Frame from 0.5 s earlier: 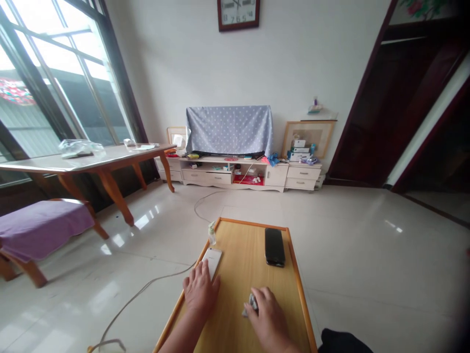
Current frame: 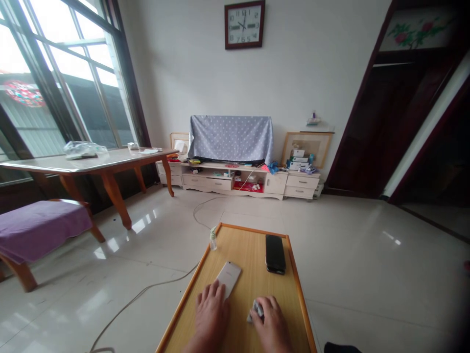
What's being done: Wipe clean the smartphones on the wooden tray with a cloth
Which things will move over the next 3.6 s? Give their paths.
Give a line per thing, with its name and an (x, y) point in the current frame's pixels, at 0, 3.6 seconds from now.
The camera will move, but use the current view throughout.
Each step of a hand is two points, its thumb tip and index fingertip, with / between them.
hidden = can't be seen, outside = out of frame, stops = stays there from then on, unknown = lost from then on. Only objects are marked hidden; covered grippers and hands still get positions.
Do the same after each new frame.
small grey cloth: (256, 311) (240, 281)
right hand: (256, 309)/(256, 305) (238, 290)/(238, 278)

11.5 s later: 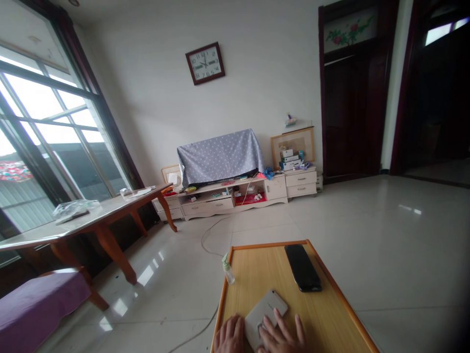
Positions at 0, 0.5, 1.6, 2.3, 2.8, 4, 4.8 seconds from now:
small grey cloth: (261, 329) (256, 326) (263, 298) (256, 299) (271, 304) hidden (260, 311)
right hand: (261, 339)/(259, 324) (256, 337)/(252, 324) (260, 310)/(258, 298) (257, 298)/(253, 298) (267, 325)/(265, 306) unknown

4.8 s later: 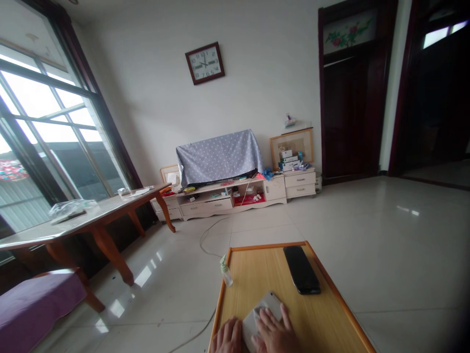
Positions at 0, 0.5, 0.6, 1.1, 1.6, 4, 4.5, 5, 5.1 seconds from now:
small grey cloth: (258, 314) (257, 309) (248, 323) (245, 317) (253, 301) hidden hidden (261, 329) (269, 312)
right hand: (252, 336)/(253, 321) (251, 333)/(250, 317) (246, 351)/(244, 333) (242, 343)/(236, 327) (250, 318)/(245, 304) unknown

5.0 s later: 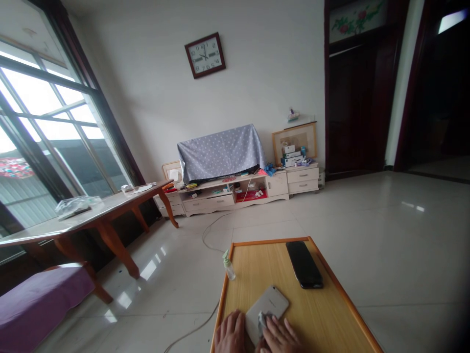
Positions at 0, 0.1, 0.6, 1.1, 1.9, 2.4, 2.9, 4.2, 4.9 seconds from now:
small grey cloth: (263, 322) (271, 305) (270, 301) (262, 304) (253, 310) (253, 305) (252, 304) (275, 319) (288, 328)
right hand: (263, 346)/(262, 330) (270, 330)/(268, 313) (268, 324)/(266, 307) (262, 324)/(258, 307) (254, 330)/(250, 313) (251, 325)/(248, 308) (251, 320)/(246, 304) (288, 352)/(275, 331) (287, 327)/(280, 294)

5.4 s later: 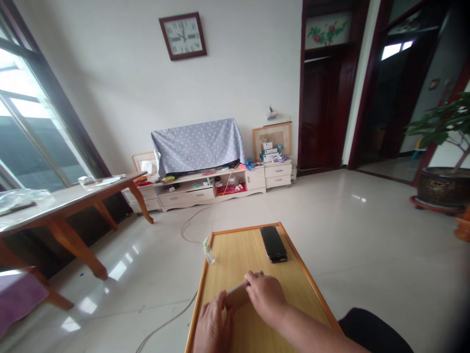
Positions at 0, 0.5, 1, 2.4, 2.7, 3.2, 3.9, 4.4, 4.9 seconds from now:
white and rose-gold smartphone: (242, 291) (248, 300) (244, 293) (242, 286) stops
small grey cloth: (261, 292) (265, 292) (268, 293) (240, 284) (249, 269) (240, 289) (239, 278) (242, 274) (230, 288)
left hand: (226, 311)/(225, 294) (241, 324)/(235, 316) (239, 318)/(230, 297) (232, 316)/(228, 293) (235, 313)/(229, 293) (235, 315)/(230, 295) (234, 317)/(230, 298) (235, 316)/(229, 301) (235, 315)/(229, 303)
right hand: (253, 287)/(249, 287) (260, 307)/(259, 312) (261, 290)/(264, 297) (237, 313)/(235, 292) (242, 294)/(240, 280) (248, 277)/(243, 270) (245, 290)/(237, 290) (240, 293)/(237, 281) (230, 303)/(229, 289)

